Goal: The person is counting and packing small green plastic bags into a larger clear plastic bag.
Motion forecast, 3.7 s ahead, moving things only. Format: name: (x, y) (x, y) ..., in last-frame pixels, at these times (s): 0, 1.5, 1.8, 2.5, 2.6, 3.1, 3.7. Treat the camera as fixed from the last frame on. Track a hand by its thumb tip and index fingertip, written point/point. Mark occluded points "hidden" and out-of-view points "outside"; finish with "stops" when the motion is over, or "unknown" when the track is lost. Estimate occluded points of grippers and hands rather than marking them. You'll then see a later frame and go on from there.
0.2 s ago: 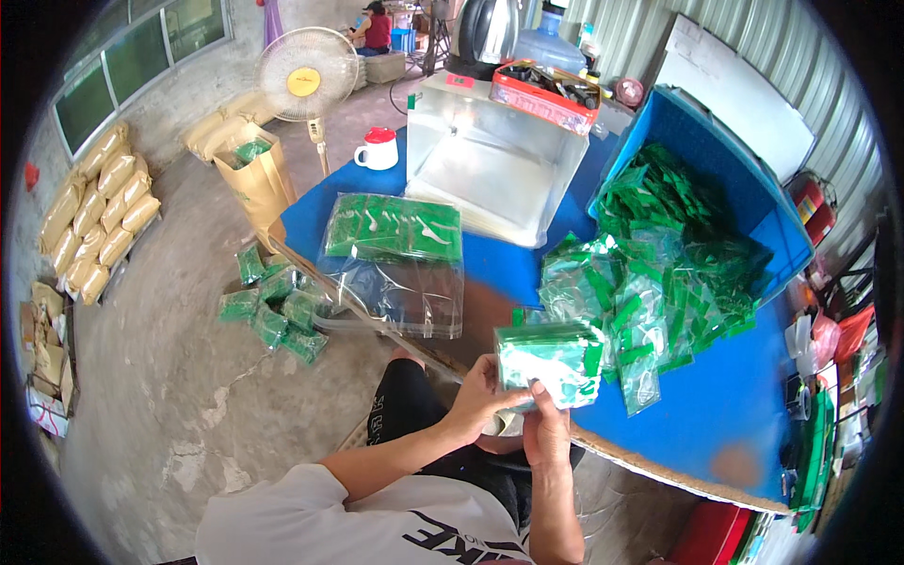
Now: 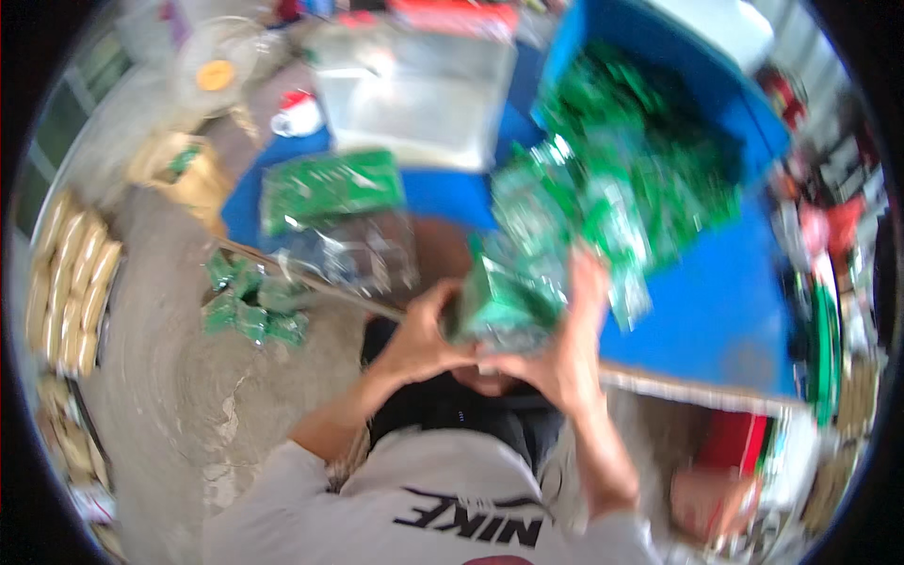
stack of small green plastic bags: (506, 304) (435, 298) (481, 283) (393, 275) (400, 249) (393, 218) (394, 219)
large clear plastic bag: (343, 237) (367, 227) (384, 250) (380, 225) (390, 220) (388, 224) (401, 225)
left hand: (483, 352)/(473, 295) (353, 251)/(348, 248) (380, 262)/(373, 259) (385, 230)/(378, 228) (390, 224)/(384, 221) (392, 207)/(387, 205) (357, 214)/(362, 200)
right hand: (499, 344)/(576, 263) (441, 289)/(448, 270) (487, 262)/(487, 252) (389, 231)/(377, 234) (384, 215)/(370, 220) (433, 204)/(377, 204) (459, 175)/(381, 185)

